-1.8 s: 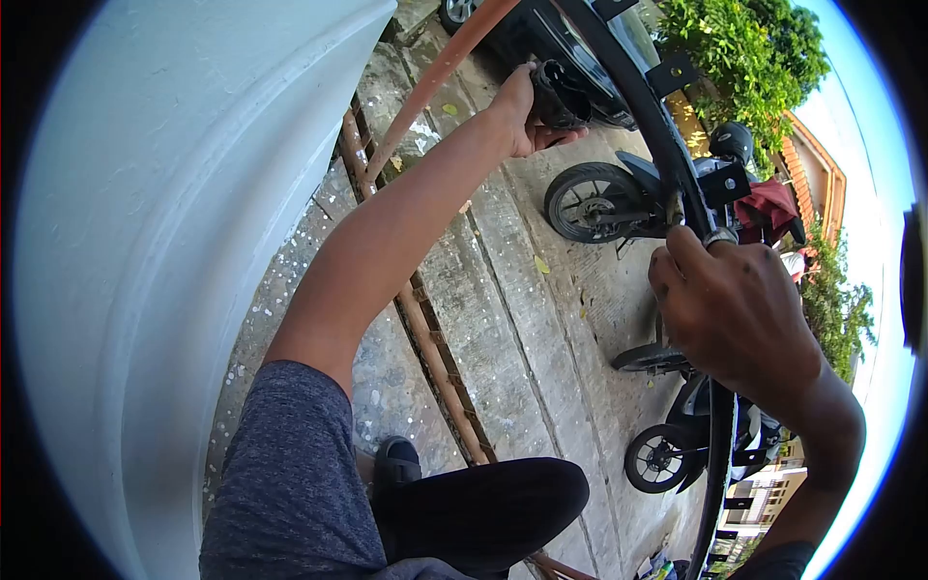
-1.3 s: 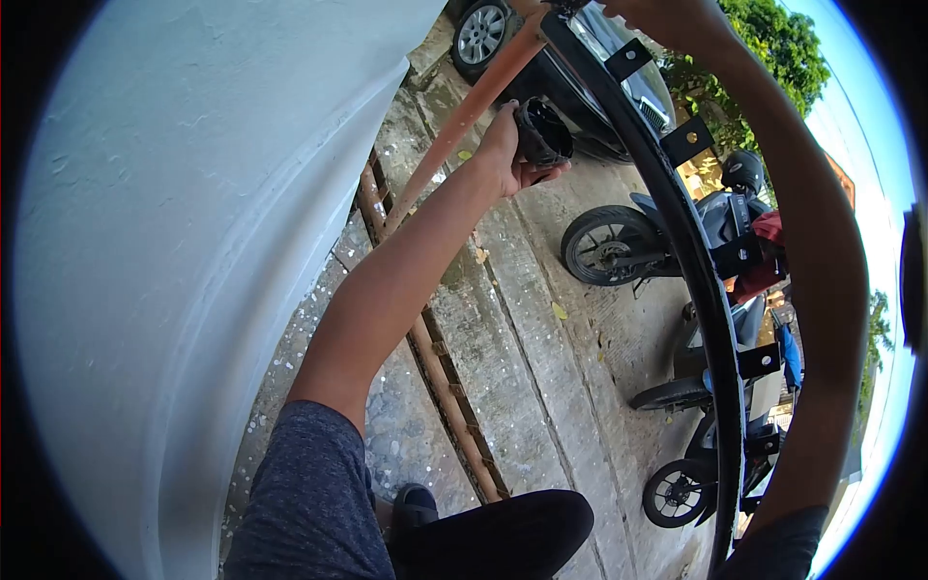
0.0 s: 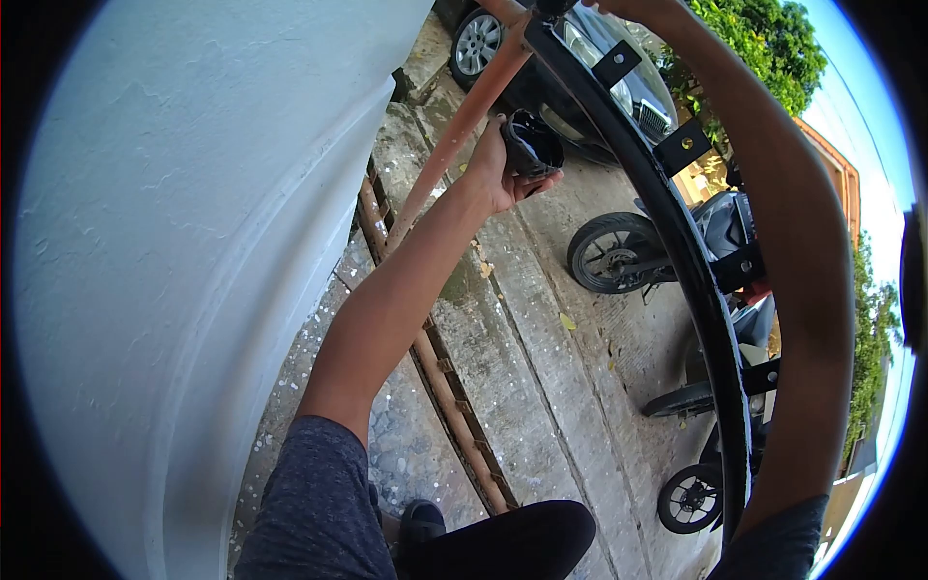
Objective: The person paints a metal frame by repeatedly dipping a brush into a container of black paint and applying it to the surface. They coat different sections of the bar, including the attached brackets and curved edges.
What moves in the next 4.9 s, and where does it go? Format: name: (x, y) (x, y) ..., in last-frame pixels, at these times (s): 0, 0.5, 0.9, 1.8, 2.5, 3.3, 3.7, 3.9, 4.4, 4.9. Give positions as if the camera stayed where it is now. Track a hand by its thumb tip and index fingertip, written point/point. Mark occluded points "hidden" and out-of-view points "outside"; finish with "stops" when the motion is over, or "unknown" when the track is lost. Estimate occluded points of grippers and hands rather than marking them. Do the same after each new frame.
small black paint container: (532, 145) (525, 132) (520, 130) (520, 139) (493, 160) (466, 183) (456, 182) (455, 183) (466, 184) (476, 184)
paintbrush: (558, 6) outside outside outside (510, 124) (534, 186) (520, 116) (522, 113) (538, 131) (563, 173)
left hand: (495, 116)/(545, 147) (488, 99)/(540, 135) (483, 99)/(533, 130) (484, 107)/(535, 140) (463, 125)/(509, 151) (440, 157)/(479, 173) (437, 160)/(478, 170) (433, 160)/(473, 173) (440, 157)/(483, 177) (452, 151)/(495, 177)
right hand: outside outside outside outside (502, 202)/(508, 200) (546, 206)/(534, 187) (520, 120)/(503, 120) (521, 110)/(505, 111) (540, 129)/(522, 129) (568, 174)/(547, 172)

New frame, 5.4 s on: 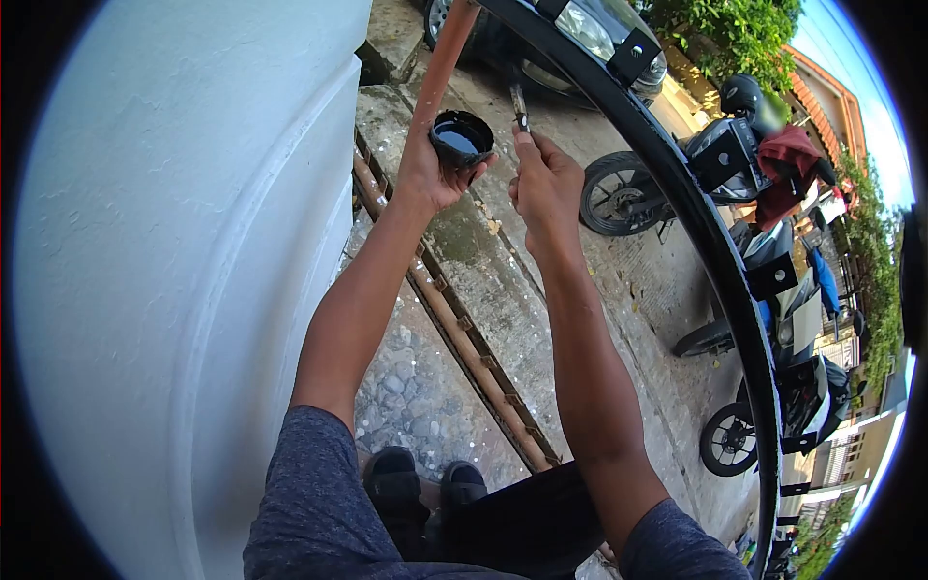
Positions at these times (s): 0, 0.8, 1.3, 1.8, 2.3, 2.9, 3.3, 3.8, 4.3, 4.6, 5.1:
small black paint container: (461, 139) (488, 153) (499, 174) (502, 175) (490, 155) (491, 126) (490, 131) (491, 134) (496, 143) (490, 145) (478, 148)
paintbrush: (522, 122) (597, 226) (542, 184) (537, 192) (540, 176) (565, 138) (568, 150) (622, 216) (622, 348) (646, 332) (607, 281)
left hand: (429, 116)/(473, 130) (457, 133)/(506, 145) (469, 148)/(518, 168) (471, 149)/(520, 171) (456, 132)/(507, 147) (455, 104)/(507, 118) (456, 107)/(507, 122) (462, 115)/(509, 129) (467, 116)/(516, 135) (462, 110)/(507, 138) (457, 122)/(498, 142)
right hand: (524, 135)/(516, 137) (594, 253)/(587, 245) (567, 201)/(572, 197) (558, 205)/(562, 200) (554, 183)/(537, 197) (579, 136)/(553, 149) (585, 155)/(557, 168) (637, 234)/(609, 240) (624, 362)/(590, 351) (636, 346)/(613, 328) (610, 288)/(578, 276)

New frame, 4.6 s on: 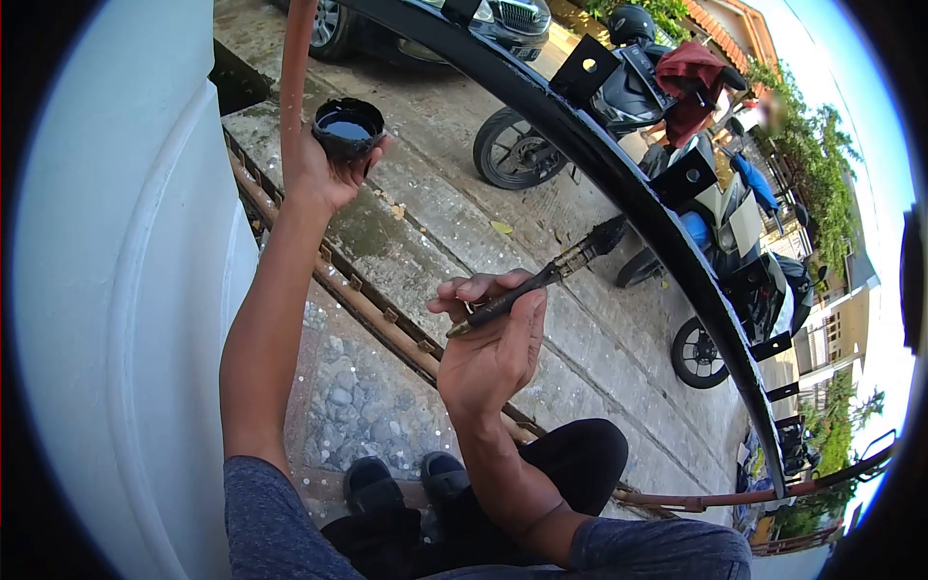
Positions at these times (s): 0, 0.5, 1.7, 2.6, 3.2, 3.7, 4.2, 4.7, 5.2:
small black paint container: (348, 130) (338, 137) (301, 148) (313, 153) (320, 148) (328, 135) (328, 118) stops
paintbrush: (544, 277) (480, 233) (310, 81) (312, 72) (347, 70) (346, 102) (315, 34) outside (279, 20)
left hand: (312, 104)/(366, 117) (311, 117)/(358, 124) (283, 119)/(318, 118) (287, 140)/(323, 133) (294, 136)/(330, 133) (288, 126)/(339, 121) (287, 111)/(339, 107) (293, 112)/(343, 108) (285, 105)/(343, 100)
right hand: (538, 295)/(504, 282) (486, 240)/(445, 237) (317, 71)/(299, 84) (321, 63)/(302, 76) (357, 80)/(337, 89) (357, 110)/(351, 101) outside outside (264, 8)/(298, 15)

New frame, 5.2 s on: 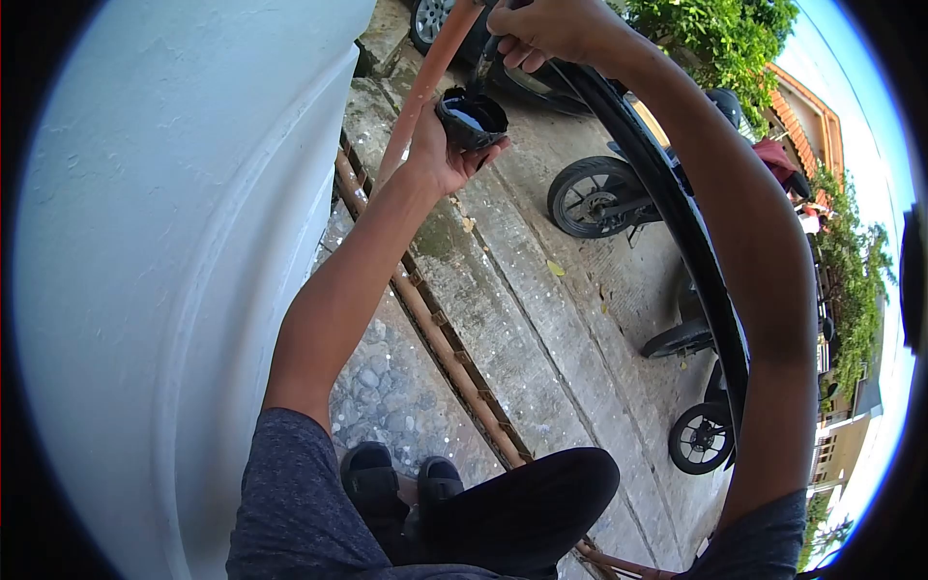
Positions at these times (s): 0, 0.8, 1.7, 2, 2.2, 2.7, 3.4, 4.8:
small black paint container: (471, 120) (474, 93) (477, 49) (472, 43) (475, 38) (485, 57) (505, 94) (532, 139)
paintbrush: (497, 29) (529, 14) (537, 11) (522, 15) outside (551, 21) (597, 72) (571, 158)
left hand: (435, 96)/(488, 113) (443, 74)/(491, 84) (437, 30)/(487, 42) (438, 28)/(481, 35) (442, 24)/(481, 30) (443, 34)/(489, 57) (469, 79)/(516, 93) (499, 118)/(545, 135)
right hand: (492, 12)/(511, 32) (545, 8)/(539, 15) (539, 14)/(533, 7) (528, 17)/(523, 10) outside outside (609, 72)/(617, 82) (589, 225)/(590, 212)

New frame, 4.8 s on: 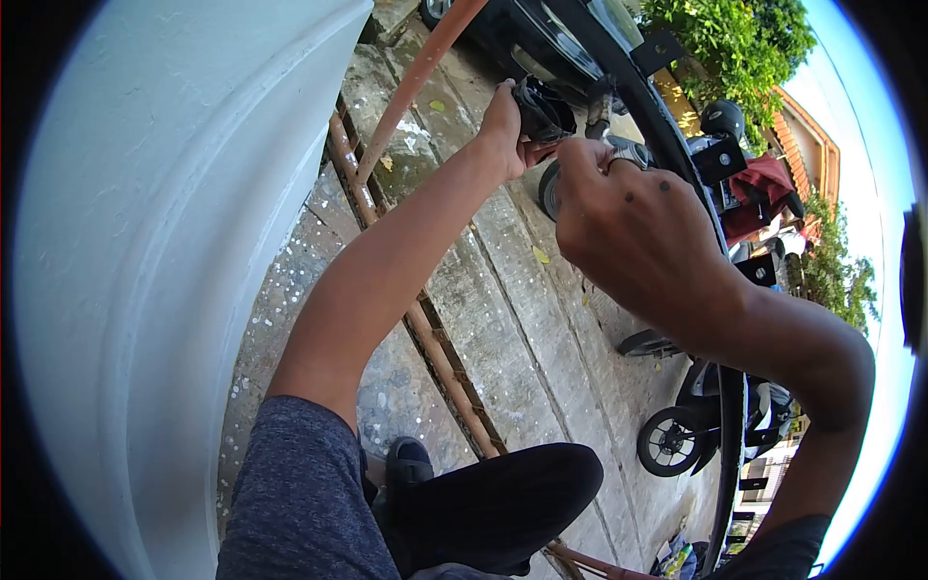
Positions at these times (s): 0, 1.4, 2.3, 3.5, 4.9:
small black paint container: (544, 112) (547, 127) (548, 121) (545, 125) (492, 91)
paintbrush: (597, 123) hidden hidden (663, 180) outside
left hand: (512, 85)/(558, 109) (523, 100)/(563, 130) (516, 93)/(559, 124) (520, 99)/(562, 128) (466, 59)/(505, 83)
right hand: (609, 196)/(612, 182) (610, 17)/(633, 29) (594, 8)/(600, 6) (678, 241)/(684, 235) (495, 35)/(500, 33)

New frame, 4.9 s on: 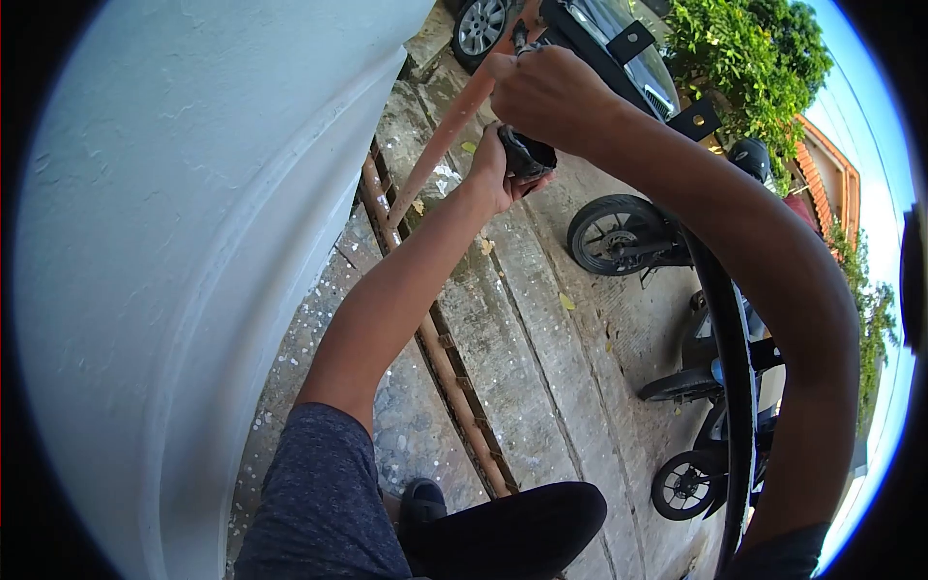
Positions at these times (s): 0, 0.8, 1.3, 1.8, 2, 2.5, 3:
small black paint container: (526, 154) (534, 158) (521, 172) (508, 184) (517, 188) (561, 187) (575, 200)
paintbrush: (521, 39) (535, 38) (538, 124) (531, 287) (619, 351) (734, 164) hidden
left hand: (501, 119)/(539, 145) (509, 122)/(546, 149) (497, 148)/(518, 166) (487, 157)/(526, 185) (497, 161)/(539, 184) (535, 157)/(578, 184) (554, 170)/(593, 201)
right hand: (532, 103)/(537, 101) (528, 102)/(521, 93) (454, 102)/(457, 85) (523, 300)/(537, 272) (611, 354)/(639, 341) (734, 157)/(735, 164) (884, 219)/(869, 211)

